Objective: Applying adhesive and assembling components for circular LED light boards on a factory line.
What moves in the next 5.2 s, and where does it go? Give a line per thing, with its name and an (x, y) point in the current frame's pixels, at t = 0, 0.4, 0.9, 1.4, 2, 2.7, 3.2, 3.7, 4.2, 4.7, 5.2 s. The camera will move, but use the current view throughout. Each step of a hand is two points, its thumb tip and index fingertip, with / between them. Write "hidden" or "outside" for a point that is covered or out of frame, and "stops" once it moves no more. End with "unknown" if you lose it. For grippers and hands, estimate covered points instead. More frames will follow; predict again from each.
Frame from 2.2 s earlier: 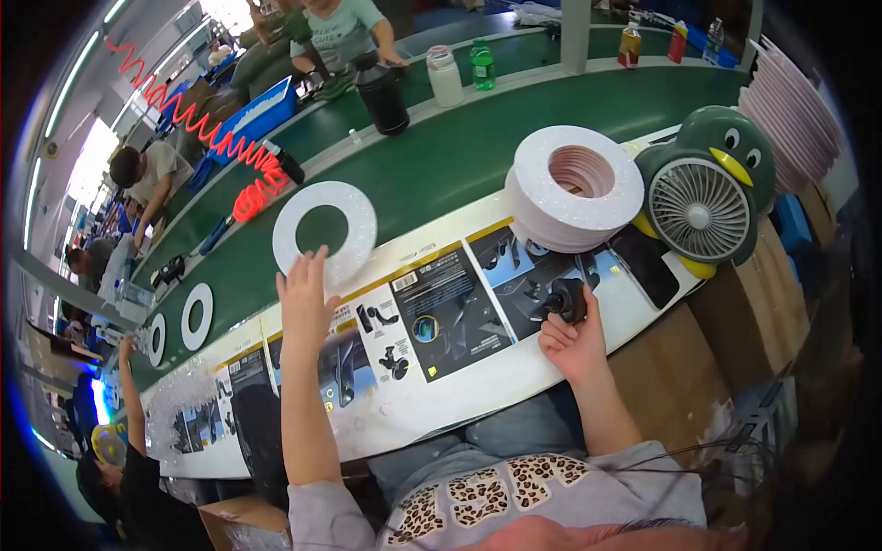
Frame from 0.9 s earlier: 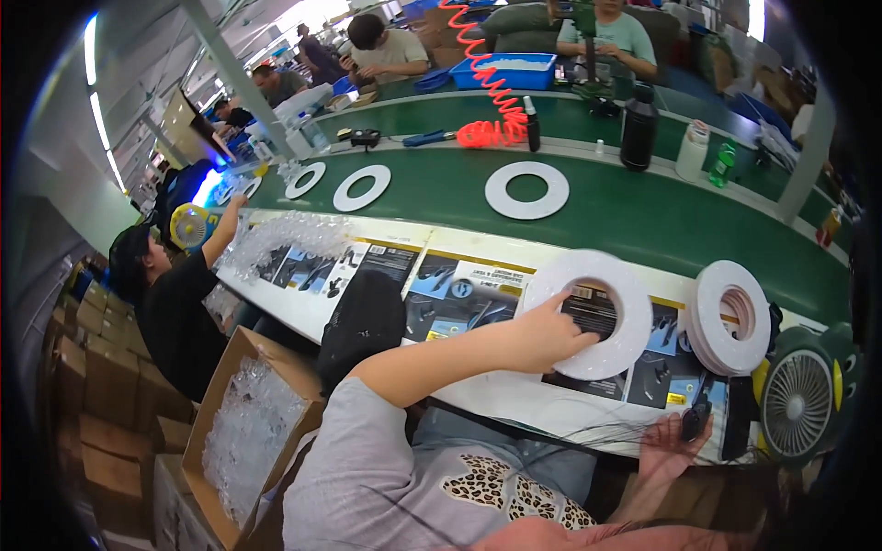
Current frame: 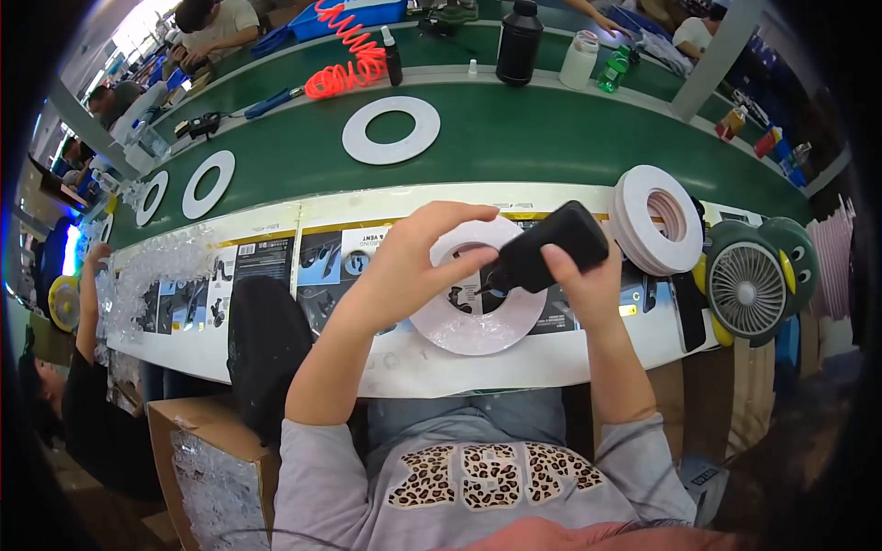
black glue squeeze bottle: (551, 248) (452, 230) (445, 227) (445, 229) (421, 230) (416, 234) (425, 269) (422, 280) (426, 280) (452, 278) (451, 279)
left hand: (481, 258)/(489, 213) (440, 265)/(430, 225) (428, 251)/(415, 222) (427, 250)/(415, 223) (408, 256)/(393, 227) (401, 252)/(388, 234) (414, 292)/(392, 268) (405, 299)/(393, 280) (412, 300)/(396, 277) (433, 292)/(421, 274) (437, 292)/(424, 278)
right hand: (542, 251)/(548, 227) (440, 257)/(452, 212) (433, 246)/(444, 208) (434, 245)/(444, 210) (410, 250)/(420, 210) (404, 252)/(417, 214) (415, 294)/(424, 251) (412, 301)/(418, 265) (416, 301)/(421, 263) (441, 297)/(451, 261) (437, 295)/(448, 262)

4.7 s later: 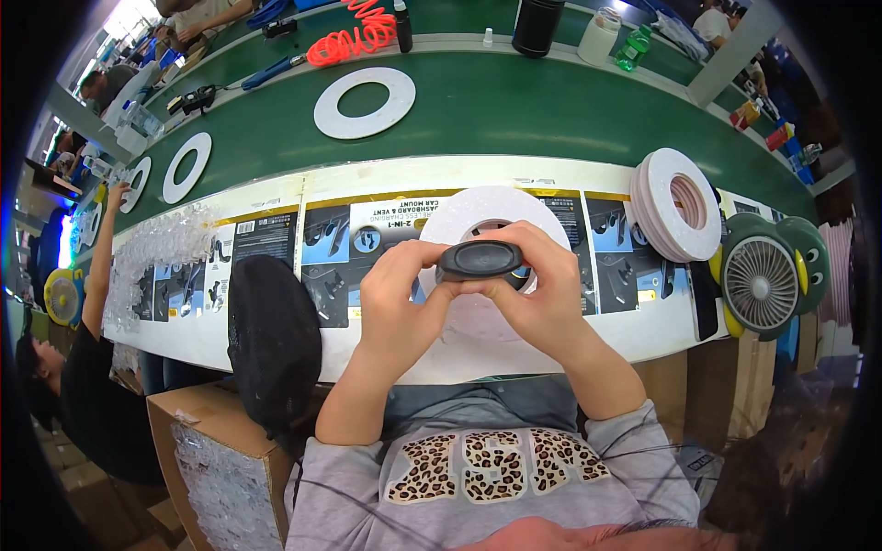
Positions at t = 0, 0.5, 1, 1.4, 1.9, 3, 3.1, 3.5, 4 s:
black glue squeeze bottle: (478, 262) (478, 263) (499, 272) (520, 286) (525, 288) (546, 297) (546, 305) (538, 320) (538, 322)
left hand: (456, 276)/(444, 257) (460, 276)/(447, 261) (475, 291)/(463, 262) (488, 303)/(485, 280) (496, 305)/(493, 280) (516, 314)/(519, 286) (514, 321)/(517, 293) (504, 334)/(507, 312) (504, 334)/(508, 312)
right hand: (466, 283)/(479, 244) (463, 281)/(477, 244) (484, 295)/(497, 252) (506, 304)/(521, 269) (508, 305)/(525, 270) (530, 315)/(548, 279) (528, 325)/(545, 287) (523, 338)/(540, 301) (521, 340)/(540, 304)

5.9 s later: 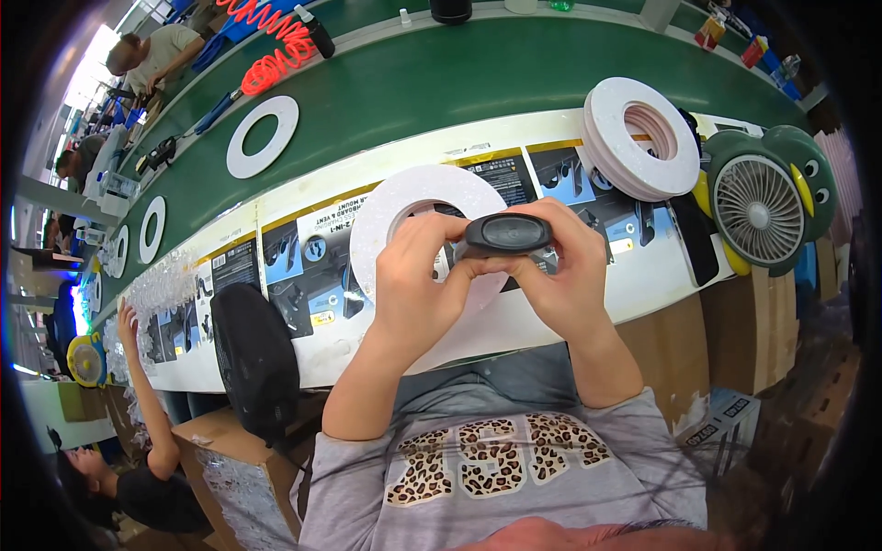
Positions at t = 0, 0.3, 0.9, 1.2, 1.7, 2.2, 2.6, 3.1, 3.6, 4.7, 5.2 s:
black glue squeeze bottle: (504, 236) (503, 235) (516, 222) (514, 219) (534, 233) (542, 241) (546, 240) (529, 261) (529, 258) (575, 150) (566, 156)
left hand: (481, 256)/(470, 235) (481, 254)/(469, 233) (489, 244)/(480, 224) (486, 238)/(479, 220) (502, 255)/(498, 226) (512, 258)/(509, 236) (514, 261)/(510, 233) (498, 277)/(497, 255) (497, 274)/(494, 255) (409, 264)/(405, 228) (409, 324)/(431, 278)
right hand: (499, 257)/(507, 219) (498, 254)/(504, 217) (502, 245)/(514, 203) (503, 238)/(515, 201) (516, 257)/(533, 211) (529, 258)/(543, 221) (529, 260)/(547, 223) (518, 276)/(530, 241) (511, 277)/(531, 238) (612, 134)/(585, 120) (594, 152)/(573, 139)

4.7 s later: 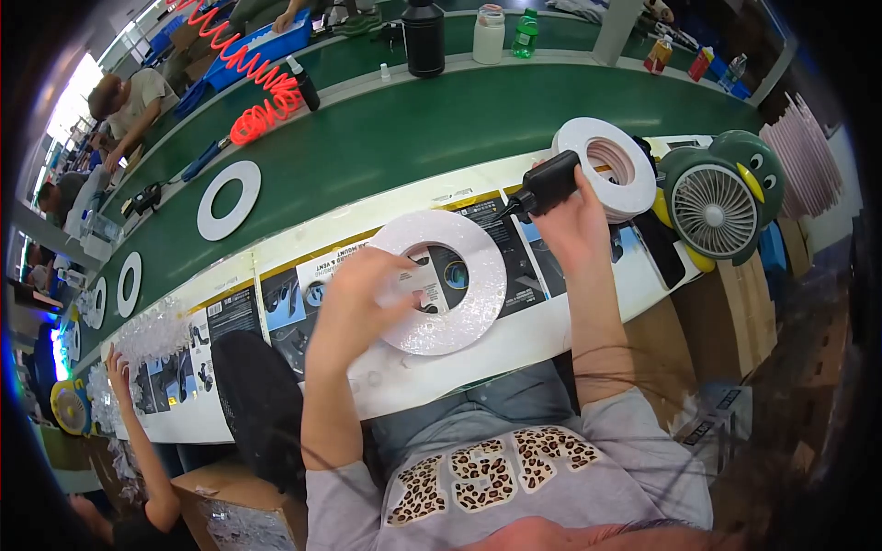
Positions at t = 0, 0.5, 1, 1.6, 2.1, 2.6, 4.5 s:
black glue squeeze bottle: (546, 186) (538, 193) (554, 202) (547, 202) (517, 201) (507, 212) (514, 237)
white ring-shaped LED board: (433, 281) (431, 279) (417, 233) (370, 147) stops
left hand: (413, 301)/(407, 268) (415, 357)/(432, 313) (422, 303)/(433, 260) (372, 218)/(362, 186) (360, 242)/(355, 222) stops
right hand: (576, 168)/(552, 159) (563, 186)/(542, 177) (581, 194)/(556, 182) (579, 182)/(553, 176) (543, 138)/(514, 180) (522, 151)/(502, 198) (529, 175)/(515, 224)

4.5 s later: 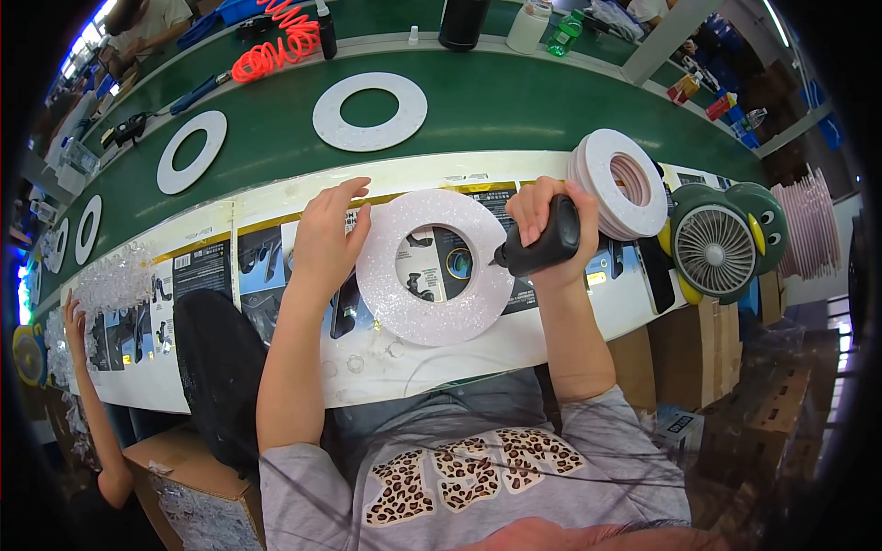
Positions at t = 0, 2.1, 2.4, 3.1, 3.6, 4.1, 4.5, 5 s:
black glue squeeze bottle: (543, 238) (564, 217) (563, 216) (557, 233) (518, 277) (517, 285) (515, 282) (516, 290)
right hand: (573, 179)/(547, 225) (593, 166)/(571, 202) (590, 165)/(569, 201) (626, 187)/(559, 211) (508, 307)/(511, 239) (504, 306)/(515, 264) (503, 296)/(514, 263) (501, 305)/(513, 269)

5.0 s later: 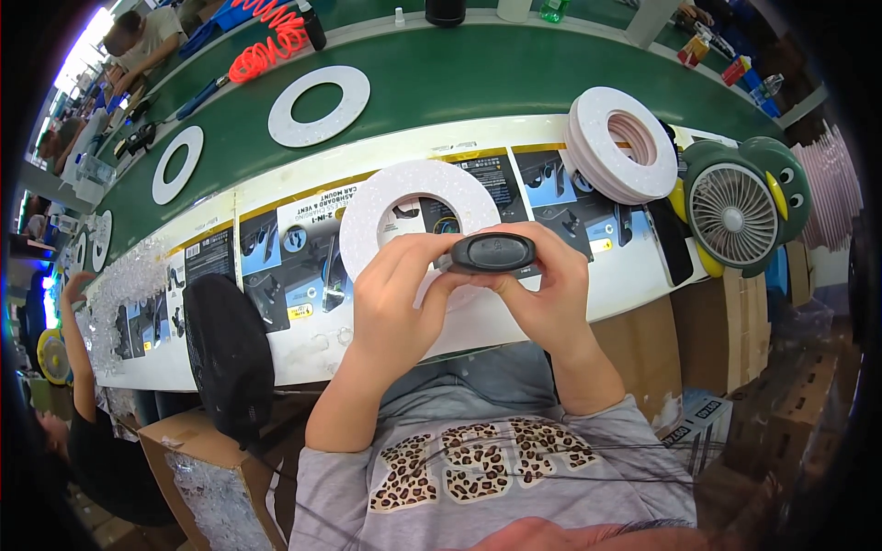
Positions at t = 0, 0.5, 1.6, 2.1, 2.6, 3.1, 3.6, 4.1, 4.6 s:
black glue squeeze bottle: (491, 253) (473, 258) (495, 286) (497, 282) (512, 274) (511, 270) (441, 277) (423, 269) (420, 267)
left hand: (450, 270)/(454, 245) (436, 274)/(437, 254) (454, 297)/(457, 279) (458, 296)/(459, 273) (474, 285)/(476, 264) (474, 282)/(476, 262) (409, 292)/(408, 264) (389, 286)/(386, 263) (387, 284)/(384, 261)
right hand: (478, 272)/(486, 232) (463, 276)/(469, 241) (480, 300)/(487, 271) (483, 295)/(489, 267) (496, 286)/(508, 257) (499, 282)/(508, 252) (429, 295)/(432, 252) (422, 283)/(416, 250) (411, 280)/(411, 248)

